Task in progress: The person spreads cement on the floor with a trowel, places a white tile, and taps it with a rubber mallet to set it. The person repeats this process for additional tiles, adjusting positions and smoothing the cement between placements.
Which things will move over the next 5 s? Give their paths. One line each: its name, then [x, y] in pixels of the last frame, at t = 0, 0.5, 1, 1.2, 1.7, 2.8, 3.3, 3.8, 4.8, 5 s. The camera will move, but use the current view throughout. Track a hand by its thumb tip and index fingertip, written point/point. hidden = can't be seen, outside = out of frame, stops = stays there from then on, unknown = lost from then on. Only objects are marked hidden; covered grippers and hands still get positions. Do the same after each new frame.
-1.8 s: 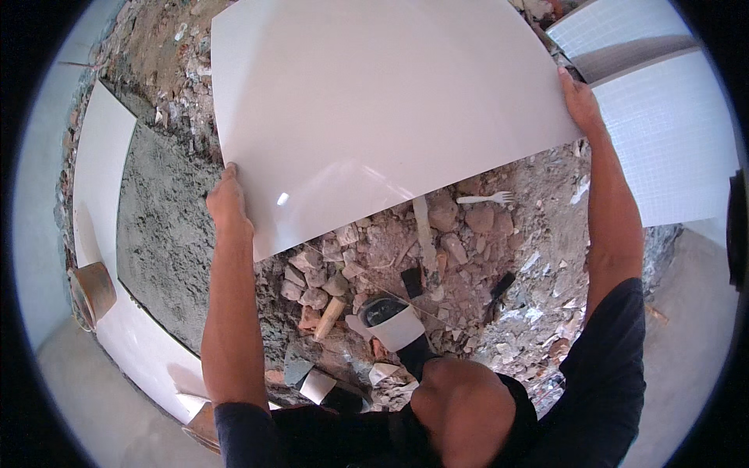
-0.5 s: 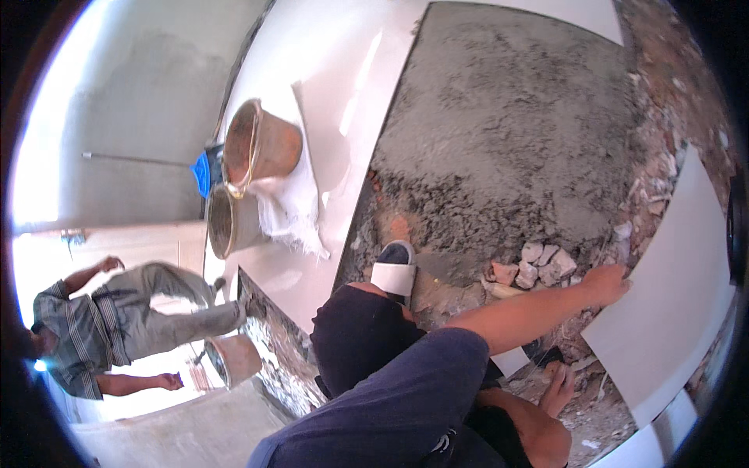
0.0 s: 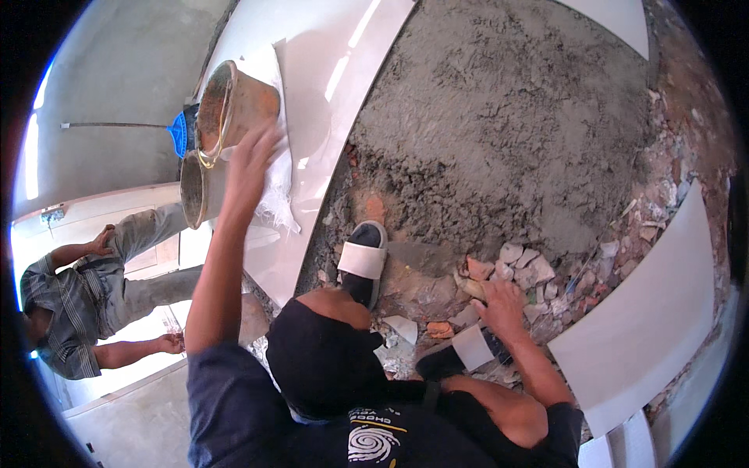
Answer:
wooden-handled trowel: [439, 267] [445, 263] [453, 272] [446, 265] [270, 251] [226, 272] [214, 299] [478, 290] [631, 141] [652, 99]
left hand: [276, 147]/[284, 140] [282, 357]/[283, 362] [296, 340]/[299, 341] [310, 344]/[313, 343] [259, 329]/[260, 325] [240, 303]/[229, 307] [238, 302]/[233, 304] [230, 290]/[213, 298] [253, 233]/[228, 213] [262, 229]/[240, 210]
right hand: [476, 305]/[486, 283] [471, 306]/[476, 277] [471, 308]/[489, 301] [477, 301]/[494, 292] [326, 276]/[330, 247] [241, 281]/[249, 264] [234, 310]/[249, 295] [518, 324]/[543, 312] [645, 173]/[657, 181] [662, 125]/[669, 140]

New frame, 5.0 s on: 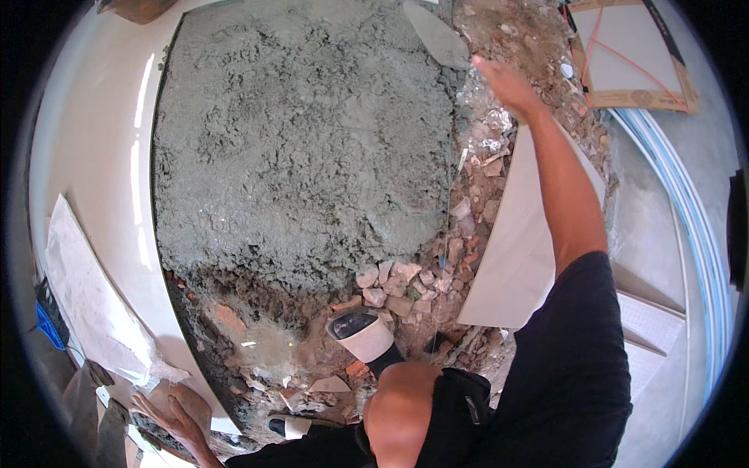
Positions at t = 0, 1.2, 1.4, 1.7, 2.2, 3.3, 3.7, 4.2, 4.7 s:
wooden-handled trowel: [452, 47] [387, 256] [424, 157] [326, 262] [124, 415] [197, 436] [324, 247] [340, 192] [358, 39]
left hand: [164, 397]/[136, 393] [171, 388]/[154, 373] [175, 396]/[158, 380] [180, 452]/[160, 441] outside outside [172, 445]/[153, 453] [169, 332]/[141, 323] [172, 323]/[149, 323]
right hand: [470, 65]/[481, 72] [419, 276]/[428, 276] [430, 180]/[434, 204] [356, 286]/[376, 267] [132, 416]/[119, 403] [215, 451]/[214, 427] [345, 304]/[355, 271] [379, 202]/[401, 181] [366, 45]/[394, 47]

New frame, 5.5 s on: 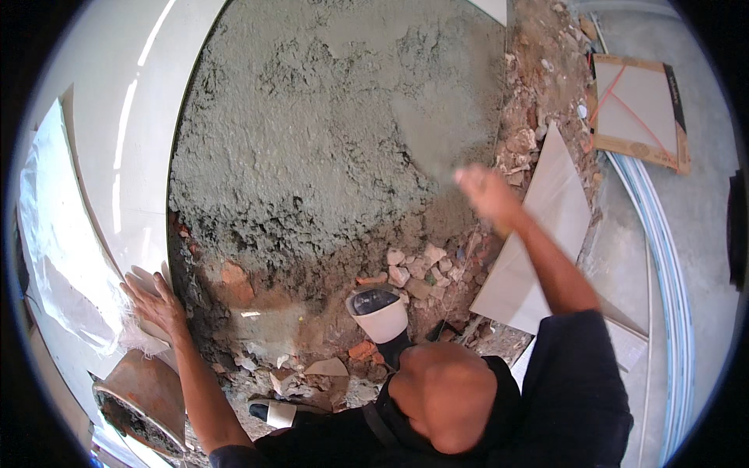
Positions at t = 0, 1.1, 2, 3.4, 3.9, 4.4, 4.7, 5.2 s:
wooden-handled trowel: [442, 158] [339, 194] [117, 394] [330, 305] [493, 90] [476, 48] [495, 62] [415, 33]
left hand: [155, 275]/[125, 276] [160, 267]/[129, 269] [255, 387]/[235, 355] [232, 409]/[226, 397] unknown
right hand: [457, 173]/[464, 185] [339, 199]/[338, 192] [143, 415]/[118, 389] [357, 361]/[370, 325] [496, 136]/[508, 130] [491, 68]/[504, 72] [504, 76]/[510, 86] [427, 12]/[427, 26]

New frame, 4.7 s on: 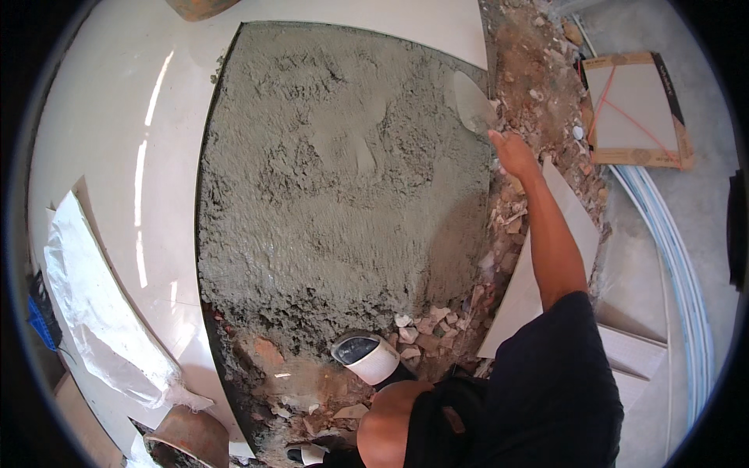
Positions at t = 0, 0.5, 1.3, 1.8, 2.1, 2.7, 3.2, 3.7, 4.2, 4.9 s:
wooden-handled trowel: [480, 115] [396, 105] [413, 190] [477, 153] [352, 183] [149, 441] [183, 445] [188, 459] [236, 390] [324, 188]
right hand: [489, 130]/[498, 135] [403, 82]/[407, 93] [430, 202]/[431, 197] [481, 161]/[483, 164] [370, 210]/[380, 204] [163, 438]/[145, 427] [192, 449]/[183, 436] [192, 464]/[197, 451] [275, 416]/[267, 391] [360, 202]/[373, 182]

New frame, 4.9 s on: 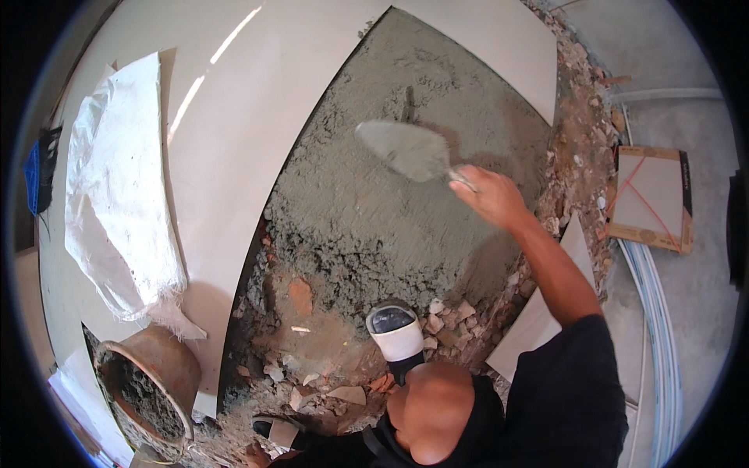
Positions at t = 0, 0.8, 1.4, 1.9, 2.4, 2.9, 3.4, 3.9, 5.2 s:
wooden-handled trowel: [427, 160] [484, 90] [491, 112] [404, 191] [456, 215] [145, 398] [168, 407] [217, 413] [398, 127]
left hand: [253, 433]/[252, 439] [257, 410]/[252, 416] [254, 402]/[246, 405] [261, 414]/[251, 415] [287, 446]/[269, 439] [219, 444]/[201, 443] [228, 431]/[184, 429] [206, 452]/[185, 445] [222, 210]/[189, 204]
right hand: [457, 180]/[466, 171] [488, 92]/[487, 107] [491, 120]/[500, 127] [429, 201]/[442, 198] [480, 234]/[491, 224] [149, 406]/[141, 382] [171, 420]/[176, 399] [249, 434]/[249, 406] [427, 137]/[440, 126]

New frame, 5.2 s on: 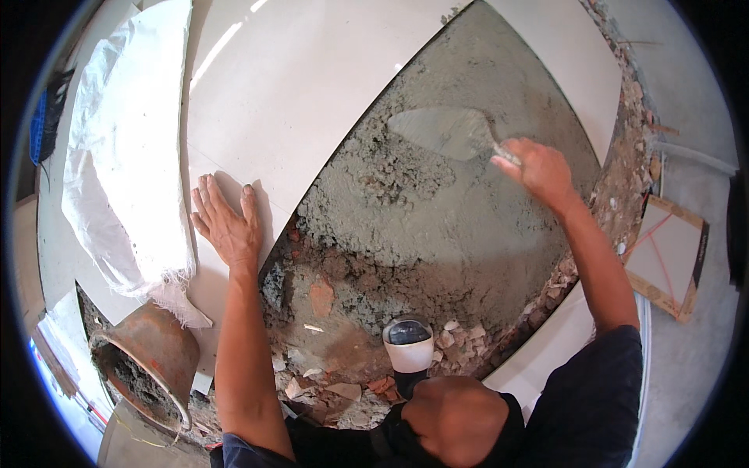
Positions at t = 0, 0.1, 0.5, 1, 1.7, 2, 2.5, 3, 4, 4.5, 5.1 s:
wooden-handled trowel: [466, 138] [467, 124] [473, 104] [499, 71] [410, 211] [438, 196] [493, 128] [524, 87] [479, 89] [517, 97] [557, 147]
right hand: [496, 160]/[509, 149] [500, 151]/[515, 144] [502, 122]/[523, 123] [522, 87]/[535, 88] [432, 233]/[449, 229] [469, 222]/[484, 208] [526, 135]/[537, 132] [532, 94]/[529, 116] [490, 102]/[494, 121] [526, 123]/[531, 132] [554, 155]/[554, 166]

